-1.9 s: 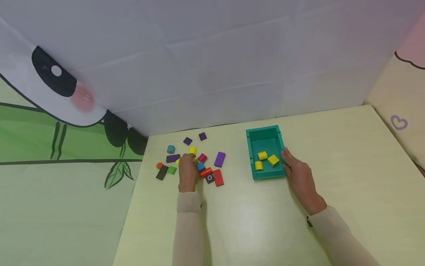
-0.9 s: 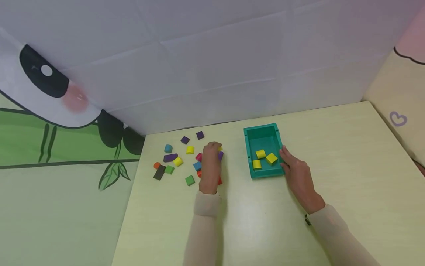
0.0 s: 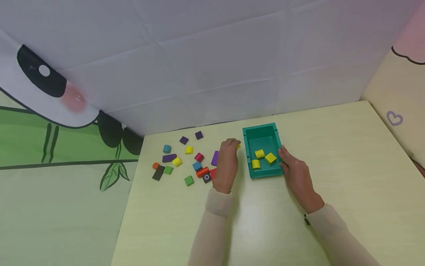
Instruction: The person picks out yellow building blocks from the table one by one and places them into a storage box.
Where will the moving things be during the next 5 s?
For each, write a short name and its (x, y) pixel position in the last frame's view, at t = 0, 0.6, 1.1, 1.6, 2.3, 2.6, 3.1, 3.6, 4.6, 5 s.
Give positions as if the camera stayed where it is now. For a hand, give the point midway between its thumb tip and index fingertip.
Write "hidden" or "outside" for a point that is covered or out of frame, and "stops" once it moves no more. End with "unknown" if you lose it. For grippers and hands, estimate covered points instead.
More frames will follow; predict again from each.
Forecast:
yellow cylinder block: (238, 146) (250, 145) hidden hidden hidden hidden hidden hidden hidden (264, 137)
left hand: (232, 146) (243, 146) (254, 147) (262, 147) (266, 149) (267, 149) (267, 150) (267, 152) (265, 149) (249, 142)

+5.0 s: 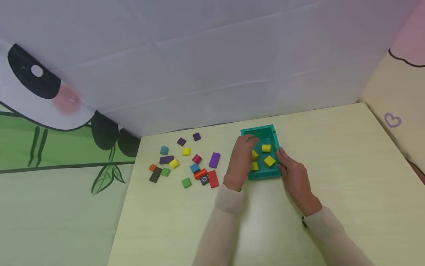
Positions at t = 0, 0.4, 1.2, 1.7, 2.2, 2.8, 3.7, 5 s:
yellow cylinder block: (174, 163) (174, 163) (174, 163) (174, 163) (174, 163) (175, 164) (176, 164) (209, 152)
left hand: (247, 144) (228, 144) (192, 153) (178, 158) (172, 160) (170, 162) (169, 163) (204, 152)

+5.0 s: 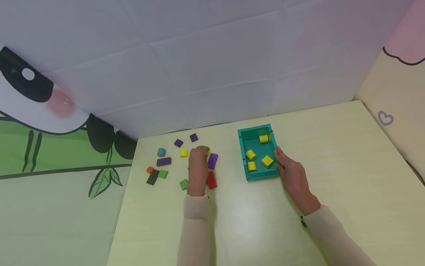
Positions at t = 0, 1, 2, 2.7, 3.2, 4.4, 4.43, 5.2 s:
yellow cylinder block: (208, 153) (232, 146) (260, 147) hidden hidden hidden hidden (263, 150)
left hand: (203, 153) (227, 145) (251, 146) (261, 148) (262, 150) (262, 153) (262, 153) (240, 143)

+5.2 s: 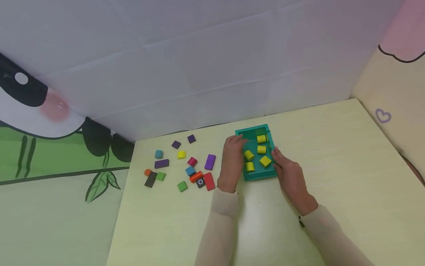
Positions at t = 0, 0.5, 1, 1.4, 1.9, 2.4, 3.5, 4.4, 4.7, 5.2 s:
yellow cube block: (181, 154) (181, 154) (181, 154) (181, 154) (181, 154) (182, 154) (182, 155) (188, 151) (193, 147) (204, 143)
left hand: (237, 143) (212, 142) (198, 144) (187, 148) (179, 151) (176, 152) (175, 155) (182, 150) (188, 148) (198, 143)

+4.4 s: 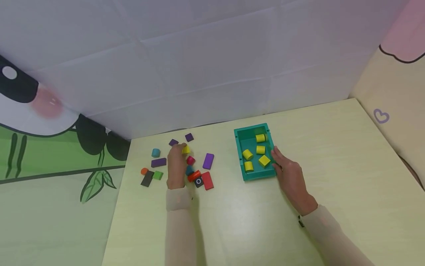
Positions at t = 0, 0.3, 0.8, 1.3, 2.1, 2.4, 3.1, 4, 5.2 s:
yellow cube block: (186, 150) (191, 147) (203, 142) (214, 140) (232, 137) (238, 135) (249, 136) (254, 139) hidden
left hand: (180, 149) (186, 146) (197, 142) (207, 139) (226, 136) (230, 135) (241, 135) (245, 138) (246, 143)

